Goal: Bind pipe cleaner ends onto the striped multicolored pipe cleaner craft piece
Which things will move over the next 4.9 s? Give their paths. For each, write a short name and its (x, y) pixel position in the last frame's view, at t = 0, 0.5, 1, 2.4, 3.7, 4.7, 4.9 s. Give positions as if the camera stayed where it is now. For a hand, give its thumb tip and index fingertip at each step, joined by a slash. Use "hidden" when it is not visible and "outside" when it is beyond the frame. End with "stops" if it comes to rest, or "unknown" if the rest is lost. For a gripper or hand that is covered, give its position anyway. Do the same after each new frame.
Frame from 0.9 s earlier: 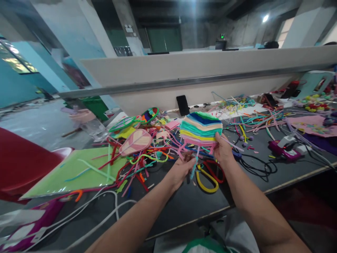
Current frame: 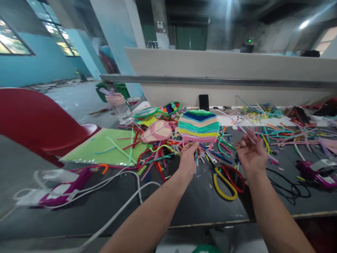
striped multicolored pipe cleaner craft piece: (199, 126) (186, 121) (183, 120) (203, 123) (199, 126) (204, 127) (205, 126)
lilac pipe cleaner: (246, 134) (249, 148) (249, 150) (183, 140) (217, 142) (205, 143) (209, 142)
left hand: (199, 143)/(198, 146) (191, 138)/(190, 139) (188, 138)/(187, 138) (202, 145)/(201, 144) (200, 142)/(197, 146) (203, 146)/(201, 149) (204, 146)/(201, 150)
right hand: (259, 139)/(250, 133) (242, 142)/(236, 141) (240, 144)/(234, 143) (201, 143)/(199, 141) (233, 138)/(224, 139) (203, 146)/(201, 139) (205, 137)/(203, 138)

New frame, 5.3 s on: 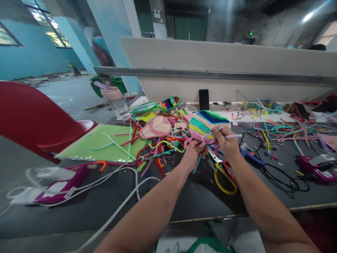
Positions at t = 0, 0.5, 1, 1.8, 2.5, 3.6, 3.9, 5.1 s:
striped multicolored pipe cleaner craft piece: (209, 124) (210, 125) (205, 124) (202, 125) (207, 126) (214, 127) (213, 128) (205, 126)
lilac pipe cleaner: (216, 140) (217, 141) (214, 140) (207, 142) (209, 143) (219, 142) (220, 142) (212, 141)
right hand: (214, 129)/(210, 132) (217, 132)/(212, 133) (211, 137)/(213, 129) (207, 140)/(209, 143) (203, 141)/(202, 138) (217, 132)/(213, 133) (215, 134)/(210, 135) (208, 142)/(209, 140)

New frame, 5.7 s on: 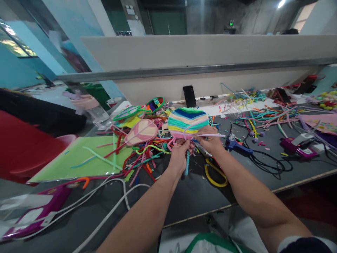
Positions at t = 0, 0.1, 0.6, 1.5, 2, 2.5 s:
striped multicolored pipe cleaner craft piece: (188, 122) (188, 122) (189, 123) (191, 125) (187, 137) (188, 137)
lilac pipe cleaner: (197, 136) (195, 136) (191, 130) (194, 130) (193, 134) (194, 135)
left hand: (191, 140)/(191, 143) (191, 141)/(191, 144) (192, 143)/(190, 146) (196, 143)/(195, 146) (198, 145)/(197, 149) unknown
right hand: (194, 136)/(195, 138) (194, 136)/(195, 138) (193, 137)/(194, 140) (195, 137)/(195, 142) (196, 141)/(193, 138) (197, 142)/(195, 141)

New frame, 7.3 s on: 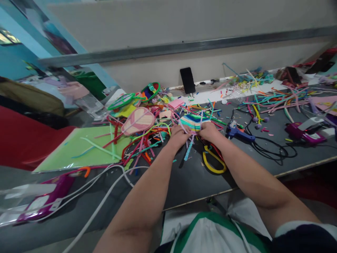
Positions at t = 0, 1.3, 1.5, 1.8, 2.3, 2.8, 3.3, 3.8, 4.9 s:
striped multicolored pipe cleaner craft piece: (193, 124) (195, 123) (196, 119) (202, 108) (197, 105) (196, 105) (188, 102) (183, 100) (182, 99)
lilac pipe cleaner: (189, 133) (191, 132) (191, 129) (195, 119) (196, 123) (194, 123) (187, 121) (183, 119) (182, 119)
left hand: (191, 134)/(189, 135) (191, 132)/(190, 127) (191, 129)/(188, 122) (192, 127)/(182, 113) (196, 125)/(196, 126) (197, 122)/(195, 127) (191, 121)/(190, 125) (188, 119)/(188, 123) (188, 118)/(188, 122)
right hand: (202, 135)/(200, 135) (208, 124)/(209, 119) (209, 118)/(209, 112) (217, 111)/(218, 107) (217, 107)/(216, 103) (215, 107)/(217, 102) (210, 112)/(207, 100) (203, 117)/(199, 111) (197, 121)/(199, 116)

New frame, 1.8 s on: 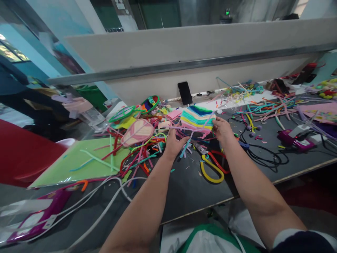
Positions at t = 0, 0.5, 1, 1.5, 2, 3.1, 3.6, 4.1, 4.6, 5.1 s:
striped multicolored pipe cleaner craft piece: (197, 119) (193, 117) (192, 117) (184, 115) (180, 113) (179, 112) (178, 112) (179, 113) (182, 114) (186, 115)
lilac pipe cleaner: (191, 129) (193, 134) (190, 134) (183, 132) (180, 130) stops
left hand: (189, 137)/(180, 124) (192, 136)/(192, 136) (193, 133)/(192, 138) (187, 132)/(187, 136) (185, 130)/(185, 134) (185, 130)/(185, 133) (184, 130)/(183, 134) (184, 130)/(184, 134) stops
right hand: (212, 121)/(212, 118) (211, 119)/(210, 115) (209, 119)/(210, 114) (204, 124)/(202, 113) (198, 128)/(195, 123) (193, 132)/(195, 127) (195, 135)/(195, 129) (194, 134)/(194, 132) (194, 134)/(194, 132) (198, 137)/(195, 135)

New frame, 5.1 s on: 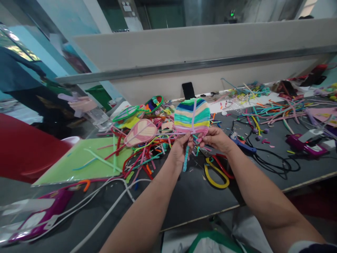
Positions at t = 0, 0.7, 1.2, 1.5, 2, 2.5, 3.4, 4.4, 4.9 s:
striped multicolored pipe cleaner craft piece: (192, 116) (189, 115) (189, 117) (191, 118) (190, 116) (188, 115) (186, 114) (193, 115) (205, 109)
lilac pipe cleaner: (185, 134) (185, 132) (183, 133) (185, 134) (186, 133) (183, 131) (183, 132) (188, 133) (200, 128)
left hand: (190, 134)/(189, 137) (190, 132)/(190, 137) (190, 133)/(188, 136) (192, 134)/(191, 137) (192, 132)/(192, 139) (190, 132)/(188, 136) (190, 131)/(190, 137) (193, 133)/(192, 137) (194, 139)/(199, 130)
right hand: (203, 140)/(201, 137) (202, 141)/(208, 143) (204, 135)/(202, 133) (203, 134)/(202, 135) (201, 133)/(202, 129) (207, 134)/(205, 133) (204, 133)/(206, 133) (211, 123)/(208, 124) (222, 117)/(221, 121)

